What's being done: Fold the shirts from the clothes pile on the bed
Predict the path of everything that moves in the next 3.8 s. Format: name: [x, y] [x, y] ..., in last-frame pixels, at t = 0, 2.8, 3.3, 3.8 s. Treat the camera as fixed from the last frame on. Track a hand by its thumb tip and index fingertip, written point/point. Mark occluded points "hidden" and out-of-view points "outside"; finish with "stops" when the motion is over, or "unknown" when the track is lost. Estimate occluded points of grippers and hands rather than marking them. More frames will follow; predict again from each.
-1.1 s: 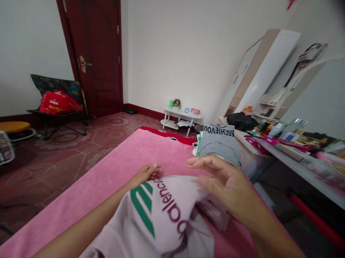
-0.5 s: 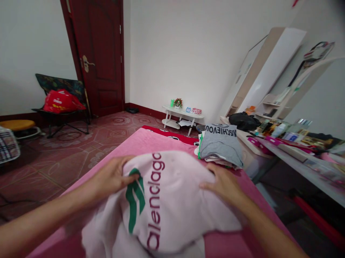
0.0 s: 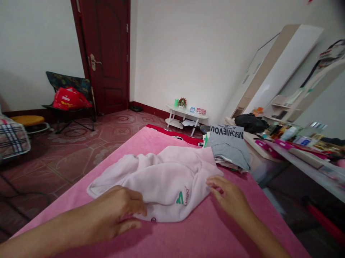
pale pink logo sweatshirt: [159, 183] [149, 163] [148, 169] hidden
left hand: [141, 221]/[144, 222] [138, 175]/[142, 165] [147, 193]/[164, 190] unknown
right hand: [212, 190]/[204, 188] [184, 163]/[187, 160] [199, 162]/[198, 161] [195, 162]/[193, 160]

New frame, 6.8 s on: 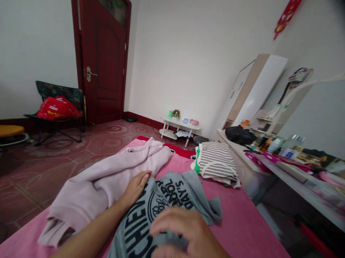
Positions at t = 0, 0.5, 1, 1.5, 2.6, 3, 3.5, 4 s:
gray shirt with black lettering: [164, 201] [158, 218] [178, 216] [157, 189] [158, 225] [152, 216] [158, 208] [186, 222]
left hand: [148, 174]/[152, 172] [153, 179]/[157, 183] [160, 201]/[156, 196] [136, 195]/[138, 177] [140, 154]/[133, 158] [103, 137]/[98, 142] [160, 202]/[165, 193] [147, 184]/[146, 182]
right hand: [152, 253]/[149, 244] [183, 192]/[186, 188] [263, 181]/[271, 186] [271, 184]/[266, 181] [176, 232]/[170, 212] outside/[155, 234] [202, 189]/[204, 193] [258, 183]/[258, 184]

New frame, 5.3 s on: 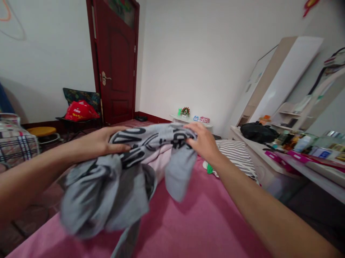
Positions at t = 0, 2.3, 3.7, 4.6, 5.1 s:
gray shirt with black lettering: [129, 168] [145, 166] stops
brown and white striped shirt: [236, 156] [175, 200] [189, 202] [199, 205] [163, 193]
left hand: [131, 154]/[137, 140] [150, 225]/[146, 224] [169, 196]/[176, 185] [165, 222]/[171, 204] unknown

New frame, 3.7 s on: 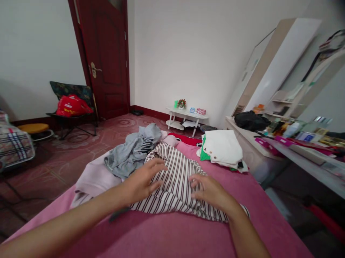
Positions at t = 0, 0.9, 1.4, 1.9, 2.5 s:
brown and white striped shirt: [178, 183] [186, 185] [153, 176] [117, 167] [139, 153]
left hand: [159, 179]/[166, 170] [156, 201]/[162, 186] unknown
right hand: [195, 193]/[189, 180] [245, 167]/[245, 156] unknown

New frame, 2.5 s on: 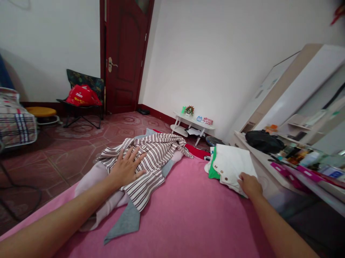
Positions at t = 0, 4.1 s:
cream shirt with buttons: [234, 166] outside
left hand: [145, 169]/[146, 154] [104, 191]/[102, 195]
right hand: [240, 180]/[239, 180] [213, 221]/[205, 221]

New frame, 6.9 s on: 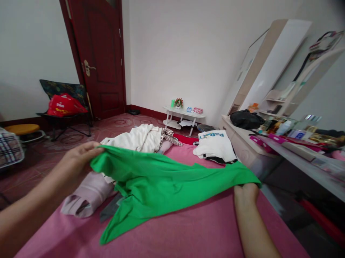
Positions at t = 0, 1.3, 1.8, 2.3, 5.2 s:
green shirt: [164, 185] [158, 174] [158, 195] [125, 156] [139, 140]
white shirt with teal lettering: [215, 145] [215, 145] [215, 145] [215, 145] [163, 177]
left hand: [107, 150]/[105, 153] [117, 174]/[120, 184] [129, 236]/[143, 199] [101, 125]/[99, 118] [122, 159]/[123, 155]
right hand: [244, 168]/[239, 164] [226, 164]/[220, 155] [197, 186]/[196, 184] [189, 134]/[189, 129] [255, 159]/[265, 160]

